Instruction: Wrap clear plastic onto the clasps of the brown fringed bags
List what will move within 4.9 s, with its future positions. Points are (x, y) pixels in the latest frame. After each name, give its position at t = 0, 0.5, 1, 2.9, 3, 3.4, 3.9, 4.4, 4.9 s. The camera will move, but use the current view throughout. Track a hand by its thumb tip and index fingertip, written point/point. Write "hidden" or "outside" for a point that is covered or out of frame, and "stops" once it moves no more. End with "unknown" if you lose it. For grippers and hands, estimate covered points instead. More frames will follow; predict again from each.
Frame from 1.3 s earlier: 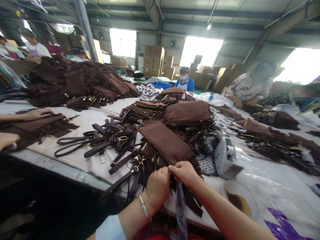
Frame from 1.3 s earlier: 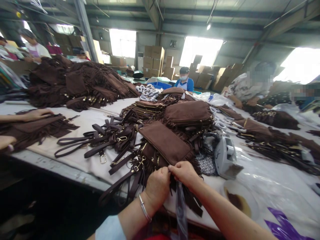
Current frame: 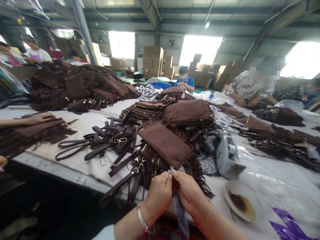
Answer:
brown fringed bag: (166, 144) (167, 145) (174, 143) hidden hidden hidden hidden hidden hidden
brown fringed bag: hidden hidden hidden (178, 149) (177, 150) (176, 150) (182, 143) (181, 146) (180, 143)
long clear plastic sleeve: (181, 210) (182, 211) (185, 199) hidden hidden hidden hidden hidden hidden
left hand: (173, 175)/(174, 185) (174, 172)/(174, 180) (175, 143)/(178, 144) (162, 159)/(163, 151) (162, 159)/(161, 151) (164, 150)/(159, 150) (177, 146)/(172, 141) (170, 153)/(171, 154) (174, 146)/(172, 150)
right hand: (171, 170)/(171, 175) (175, 170)/(168, 172) (199, 193)/(196, 187) unknown

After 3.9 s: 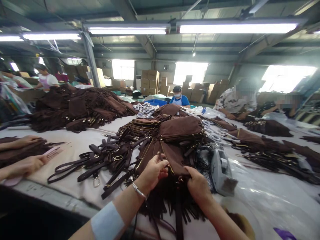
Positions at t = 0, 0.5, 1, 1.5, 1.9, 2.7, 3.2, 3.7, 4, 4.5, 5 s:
brown fringed bag: (174, 158) (174, 162) (172, 158) (182, 166) (181, 159) (167, 151) (168, 148) (169, 145) (170, 146) (167, 148) (164, 149)
small clear plastic sleeve: hidden hidden hidden hidden hidden hidden hidden hidden (256, 199) (209, 179) (180, 185)
left hand: (169, 162)/(165, 156) (163, 169)/(164, 170) (167, 162)/(166, 166) (176, 152)/(176, 154) (177, 143)/(175, 138) (178, 172)/(177, 181) (177, 173)/(177, 176) (183, 181)/(178, 181) (183, 180)/(179, 181) (179, 179)/(176, 180) (178, 179)/(176, 182)
right hand: (190, 176)/(182, 167) (180, 186)/(174, 173) (171, 169)/(169, 169) (186, 190)/(181, 189) (204, 202)/(202, 201) (175, 188)/(167, 188) (207, 199)/(201, 196) (263, 199)/(261, 197) (267, 199)/(262, 201) (215, 184)/(211, 180) (183, 189)/(181, 187)

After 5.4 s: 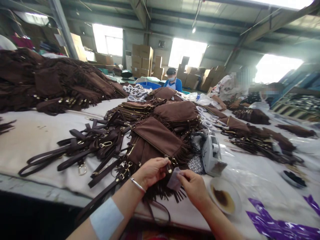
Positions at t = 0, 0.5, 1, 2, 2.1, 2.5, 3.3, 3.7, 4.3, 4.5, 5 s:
small clear plastic sleeve: (174, 180) (172, 183) (172, 184) (169, 181) (170, 182) (171, 182) (161, 172) (163, 168) (166, 169) (166, 163) (161, 166)
left hand: (170, 160)/(170, 163) (174, 161)/(169, 167) (174, 159)/(169, 166) (166, 174)/(165, 170) (166, 176)/(166, 174) (167, 180)/(167, 180) (161, 161)/(162, 164) (162, 159)/(163, 160) (172, 164)/(170, 170) (169, 164)/(167, 171) (161, 167)/(162, 172)
right hand: (178, 174)/(175, 175) (176, 178)/(174, 180) (176, 179)/(173, 181) (170, 170)/(169, 173) (171, 170)/(170, 174) (173, 171)/(172, 174) (166, 169)/(167, 176) (165, 164)/(170, 169) (171, 165)/(171, 165) (174, 167)/(167, 159) (165, 164)/(162, 163)

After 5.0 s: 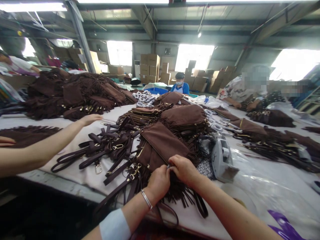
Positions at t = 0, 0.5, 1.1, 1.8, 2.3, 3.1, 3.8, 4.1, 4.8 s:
brown fringed bag: (166, 141) (165, 142) (165, 144) (165, 142) (164, 145) (166, 148) stops
small clear plastic sleeve: (169, 168) (167, 167) (169, 170) (170, 169) (169, 170) (170, 174) stops
left hand: (169, 169)/(169, 174) (169, 169)/(169, 176) (172, 168)/(170, 175) (175, 169)/(173, 176) (174, 170)/(172, 177) (170, 175)/(172, 181) (169, 178)/(171, 182) (170, 177)/(171, 184) (169, 176)/(169, 182)
right hand: (172, 166)/(169, 166) (172, 171)/(171, 172) (183, 176)/(176, 170) (232, 160)/(233, 163) (236, 175)/(234, 177) (171, 173)/(175, 181) (169, 173)/(174, 176) (174, 177)/(175, 181) (176, 177)/(179, 182)

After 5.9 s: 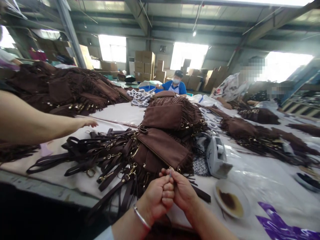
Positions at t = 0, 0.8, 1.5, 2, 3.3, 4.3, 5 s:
brown fringed bag: (164, 148) (169, 149) (162, 139) hidden (167, 148) (163, 149) (165, 149)
small clear plastic sleeve: (169, 175) (147, 169) stops
long clear plastic sleeve: hidden hidden hidden hidden (199, 218) (202, 220) (209, 230)
left hand: (170, 176)/(170, 181) (194, 198)/(189, 204) (171, 152)/(171, 157) unknown
right hand: (170, 170)/(167, 173) (196, 211)/(198, 210) (201, 144)/(199, 143) (195, 138)/(197, 138) (191, 202)/(190, 199) (185, 181)/(183, 187) (193, 196)/(192, 201)

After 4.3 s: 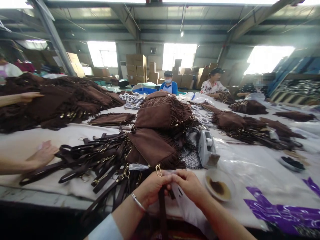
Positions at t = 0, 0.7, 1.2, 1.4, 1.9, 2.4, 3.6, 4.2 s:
long clear plastic sleeve: (189, 207) (195, 215) (197, 219) (196, 221) (198, 235) (182, 205) (175, 206) (176, 204)
left hand: (175, 178)/(173, 179) (171, 172)/(171, 170) (174, 177)/(175, 175) (178, 184)/(179, 182) (160, 170)/(160, 170) (162, 171)/(165, 171) (164, 170)/(165, 173) (163, 178)/(165, 180)
right hand: (174, 174)/(173, 181) (181, 187)/(181, 192) (180, 190)/(179, 192) (178, 193)/(177, 191) (183, 211)/(187, 217) (165, 177)/(165, 180) (166, 177)/(165, 181) (164, 177)/(164, 182)

